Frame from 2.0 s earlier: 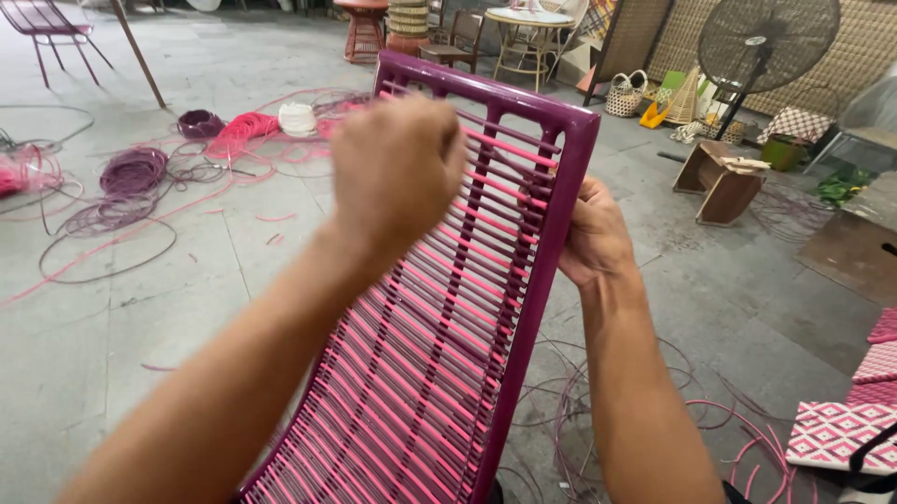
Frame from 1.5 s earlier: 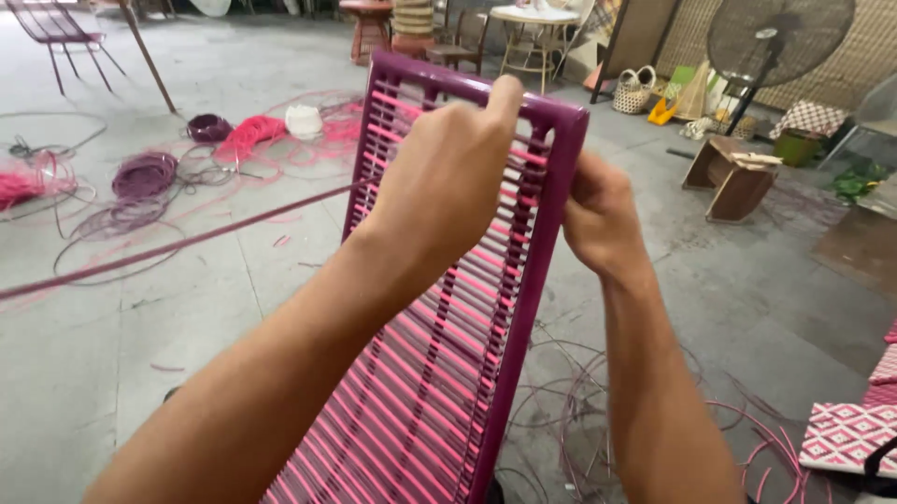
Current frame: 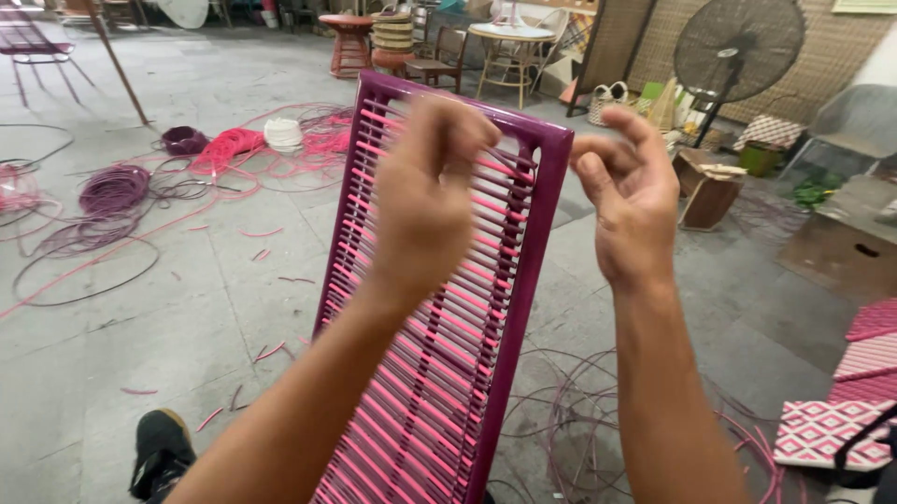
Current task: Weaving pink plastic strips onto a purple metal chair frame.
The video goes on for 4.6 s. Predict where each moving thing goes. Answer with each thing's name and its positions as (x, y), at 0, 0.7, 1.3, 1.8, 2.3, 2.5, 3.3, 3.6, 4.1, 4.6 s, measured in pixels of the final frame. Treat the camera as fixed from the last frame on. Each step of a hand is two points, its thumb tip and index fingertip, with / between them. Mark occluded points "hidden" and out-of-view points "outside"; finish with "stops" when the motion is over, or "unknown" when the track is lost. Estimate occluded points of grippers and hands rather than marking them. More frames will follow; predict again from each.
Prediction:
purple plastic strip: (516, 157) (465, 186) (489, 149) (509, 175) (560, 182) (550, 175) (489, 59) (612, 100) (604, 246) (612, 391)
purple woven metal chair frame: (428, 322) (419, 314) (421, 306) (429, 318) (435, 329) (426, 326) (409, 350) (409, 350) (361, 334) (364, 329)
left hand: (479, 135)/(482, 141) (378, 196)/(369, 209) (456, 150)/(449, 166) (467, 157)/(476, 145) (510, 183)/(519, 161) (500, 187)/(522, 155) (454, 116)/(449, 129) (504, 216)/(510, 209) (542, 236)/(493, 164) (535, 228)/(484, 142)
right hand: (579, 156)/(601, 113) (530, 182)/(523, 180) (524, 180)/(515, 163) (536, 190)/(533, 176) (576, 190)/(568, 174) (547, 185)/(539, 160) (606, 128)/(607, 106) (573, 121)/(560, 127) (524, 154)/(516, 188) (536, 147)/(534, 206)

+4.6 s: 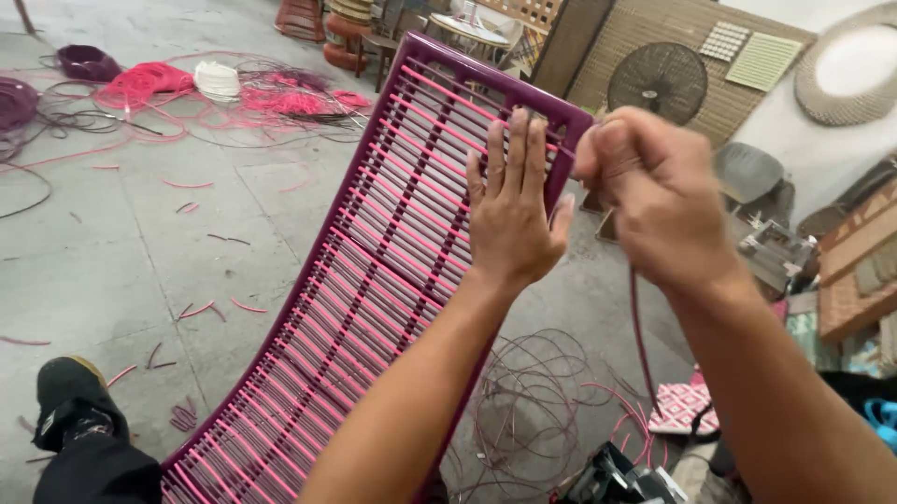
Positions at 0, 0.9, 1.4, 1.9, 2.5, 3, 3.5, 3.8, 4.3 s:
purple plastic strip: (638, 322) (539, 211) (530, 237) (597, 194) (605, 168) (566, 141) (562, 122) (569, 127) (700, 126)
purple woven metal chair frame: (381, 280) (427, 252) (430, 243) (450, 255) (450, 236) (445, 222) (437, 222) (437, 229) (440, 261)
left hand: (552, 206)/(530, 123) (547, 126)/(550, 114) (538, 113)/(549, 61) (594, 101)/(568, 93) (593, 119)/(585, 111) (592, 114)/(580, 105) (594, 82)/(582, 105) (619, 71)/(581, 115) (625, 92)/(590, 115)
right hand: (609, 126)/(590, 175) (626, 123)/(602, 140) (538, 141)/(539, 119) (622, 208)/(624, 206) (643, 163)/(648, 127) (566, 147)/(560, 132) (551, 133)/(580, 110) (579, 122)/(591, 112) outside

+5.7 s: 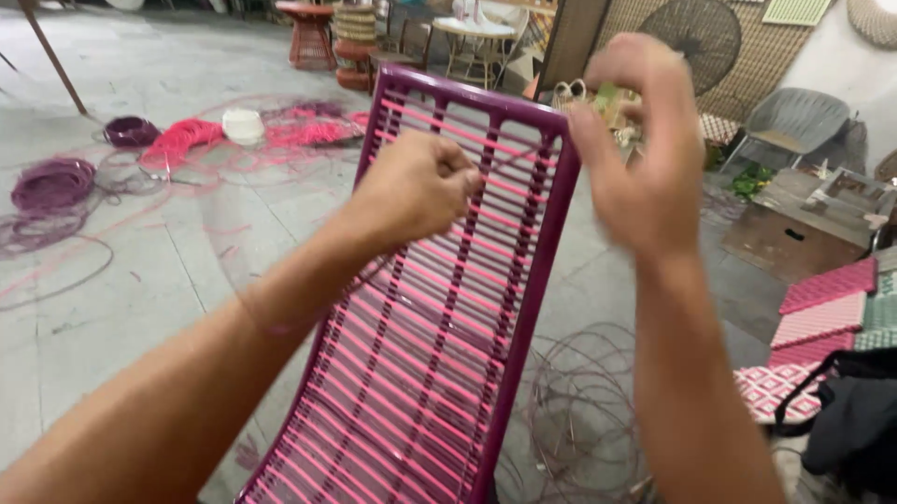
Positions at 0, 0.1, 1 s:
purple plastic strip: (498, 165) (406, 353) (449, 246)
left hand: (482, 175)/(478, 192) (472, 166)/(464, 182) (501, 144)/(511, 121)
right hand: (578, 123)/(585, 87) (547, 116)/(563, 68) (517, 151)/(545, 94)

